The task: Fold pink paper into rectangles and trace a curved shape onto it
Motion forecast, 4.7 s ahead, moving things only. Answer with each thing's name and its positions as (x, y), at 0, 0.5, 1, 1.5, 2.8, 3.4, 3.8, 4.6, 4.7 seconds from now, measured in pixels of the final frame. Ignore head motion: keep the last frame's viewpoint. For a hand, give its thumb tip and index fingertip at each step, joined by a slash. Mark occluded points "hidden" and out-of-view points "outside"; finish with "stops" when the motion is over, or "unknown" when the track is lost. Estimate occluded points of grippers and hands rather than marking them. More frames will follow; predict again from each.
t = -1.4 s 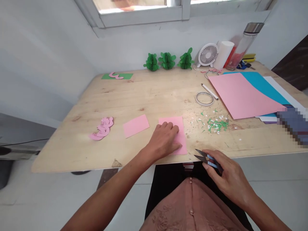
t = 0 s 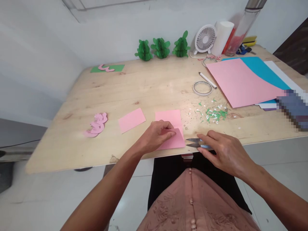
blue thread snips: (201, 144) (194, 150) (193, 150) (191, 155) (190, 155) (187, 156) (183, 156) (179, 159) (179, 159)
left hand: (174, 132)/(173, 136) (174, 133)/(174, 132) (177, 144)/(183, 132) (176, 141)/(184, 129) (179, 143)/(184, 127) (180, 143)/(184, 127) unknown
right hand: (200, 148)/(197, 138) (195, 152)/(192, 144) (194, 154)/(196, 150) (190, 158)/(192, 153) (188, 157)/(189, 151) (185, 159)/(187, 154) (182, 160)/(188, 157) (177, 162)/(184, 160) (177, 162)/(183, 160)

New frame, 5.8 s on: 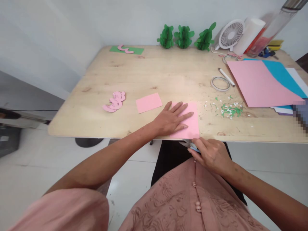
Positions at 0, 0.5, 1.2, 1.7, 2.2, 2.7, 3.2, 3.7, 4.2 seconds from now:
blue thread snips: (193, 146) (189, 146) (180, 146) (207, 156) (226, 143) (224, 125) (218, 121) (216, 119) (222, 128)
small pink paper rectangle: hidden hidden hidden (183, 130) (185, 130) (183, 122) (149, 102) stops
left hand: (187, 126)/(192, 113) (187, 126)/(193, 113) (187, 126)/(193, 114) (185, 123)/(187, 113) (181, 127)/(181, 122) (179, 124)/(179, 124) (143, 99)/(144, 93) (176, 145)/(184, 128) (173, 127)/(178, 127)
right hand: (190, 149)/(194, 145) (185, 148)/(190, 145) (179, 147)/(182, 145) (201, 159)/(203, 151) (219, 144)/(219, 139) (219, 127)/(218, 125) (212, 121)/(211, 121) (213, 121)/(211, 120) (217, 128)/(215, 127)

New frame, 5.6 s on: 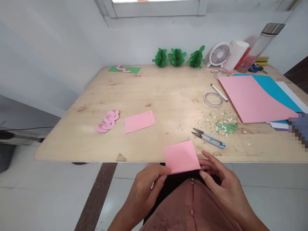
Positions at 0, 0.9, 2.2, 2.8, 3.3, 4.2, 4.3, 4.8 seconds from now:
folded pink paper sheet: (182, 158) (187, 165) (196, 164) (192, 165) (191, 156) (192, 161) (192, 161) (190, 166)
left hand: (163, 177)/(171, 174) (175, 169)/(170, 157) (181, 160)/(183, 164) (189, 154)/(190, 158) (185, 146)/(184, 151) (180, 156)/(182, 159) (180, 157)/(181, 161) (181, 162)/(181, 167)
right hand: (201, 172)/(202, 153) (201, 175)/(199, 171) (209, 158)/(201, 160) (202, 155)/(199, 168) (198, 155)/(194, 150) (207, 153)/(204, 167) (208, 154)/(204, 168) (209, 155)/(204, 162)

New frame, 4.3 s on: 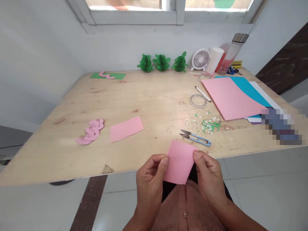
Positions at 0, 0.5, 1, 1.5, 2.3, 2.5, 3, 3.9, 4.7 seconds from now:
blue thread snips: (196, 138) (196, 138) (196, 138) (196, 138) (196, 138) (196, 138) (196, 138) (192, 139) (193, 145)
folded pink paper sheet: (180, 162) (178, 167) (164, 167) (166, 171) (162, 174) (161, 173) (153, 162) (151, 156) (162, 138)
left hand: (167, 160)/(169, 164) (168, 165)/(169, 170) (151, 162)/(151, 166) (165, 160)/(166, 149) (168, 154)/(167, 161) (164, 151)/(163, 161) (155, 140)/(154, 147) (148, 176)/(152, 168) (165, 148)/(167, 150)
right hand: (194, 153)/(191, 167) (195, 154)/(191, 162) (191, 153)/(185, 150) (176, 165)/(176, 173) (178, 176)/(178, 187) (179, 182)/(179, 194) (190, 171)/(188, 178) (195, 144)/(194, 140) (195, 142)/(194, 145)

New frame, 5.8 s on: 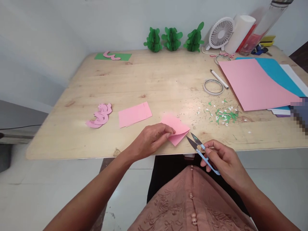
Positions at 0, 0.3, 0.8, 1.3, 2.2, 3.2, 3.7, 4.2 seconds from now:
blue thread snips: (203, 153) (205, 161) (201, 164) (204, 159) (205, 167) (203, 161) (200, 157) (202, 157)
folded pink paper sheet: (175, 129) (176, 134) (176, 136) (175, 137) (177, 145) stops
left hand: (170, 135)/(174, 136) (171, 142)/(175, 143) (171, 143)/(175, 145) (184, 158)/(186, 139) (182, 161)/(188, 148) (178, 160)/(188, 150) (177, 162)/(188, 153) (183, 176)/(188, 153)
right hand: (203, 147)/(202, 153) (204, 153)/(202, 158) (200, 157)/(199, 160) (202, 151)/(200, 156) (204, 162)/(201, 166) (196, 161)/(199, 177) (195, 160)/(198, 175) (194, 157)/(196, 171)

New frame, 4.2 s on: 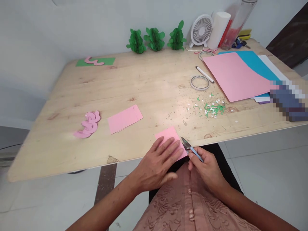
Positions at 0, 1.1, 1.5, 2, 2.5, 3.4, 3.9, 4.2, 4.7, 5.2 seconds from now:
blue thread snips: (193, 150) (191, 152) (191, 152) (191, 157) (189, 152) (191, 150) (193, 150) (192, 149) (192, 148) (203, 140)
folded pink paper sheet: (171, 144) (171, 147) (172, 147) (172, 152) stops
left hand: (179, 171)/(182, 149) (177, 156)/(176, 135) (177, 157)/(176, 136) (179, 162)/(178, 140) (179, 162)/(178, 139) (180, 161)/(181, 140) (183, 162)/(181, 138) stops
right hand: (188, 151)/(191, 165) (187, 154)/(187, 164) (186, 153)/(185, 164) (186, 158)/(187, 172) (185, 154)/(185, 167) (186, 152)/(187, 163) (188, 151)/(188, 160) (188, 153)/(188, 147) (187, 150)/(189, 138) (202, 140)/(204, 130)

